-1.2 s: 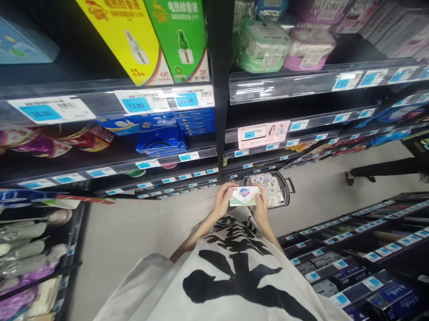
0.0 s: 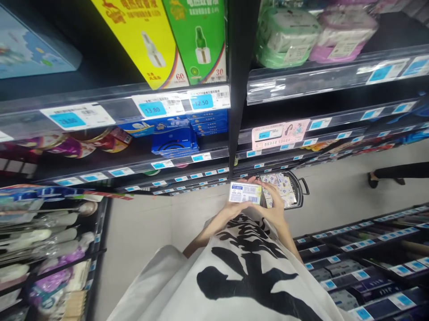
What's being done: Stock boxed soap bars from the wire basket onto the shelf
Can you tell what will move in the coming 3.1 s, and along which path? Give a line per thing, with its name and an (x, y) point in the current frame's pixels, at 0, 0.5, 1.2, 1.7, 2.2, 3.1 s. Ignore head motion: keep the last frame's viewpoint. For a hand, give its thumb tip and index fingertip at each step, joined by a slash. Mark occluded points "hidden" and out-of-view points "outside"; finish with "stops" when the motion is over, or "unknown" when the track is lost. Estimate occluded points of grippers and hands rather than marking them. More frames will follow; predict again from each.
white and green boxed soap bar: (245, 193) (245, 192) (247, 204) (251, 196) (251, 197) (249, 192)
left hand: (253, 203)/(254, 182) (253, 201)/(254, 181) (244, 197)/(243, 194) (254, 210)/(250, 183) (255, 199)/(249, 184) (256, 204)/(248, 180)
right hand: (251, 202)/(260, 183) (251, 202)/(260, 184) (255, 205)/(259, 201) (257, 201)/(260, 190) (255, 192)/(255, 205) (258, 190)/(249, 193)

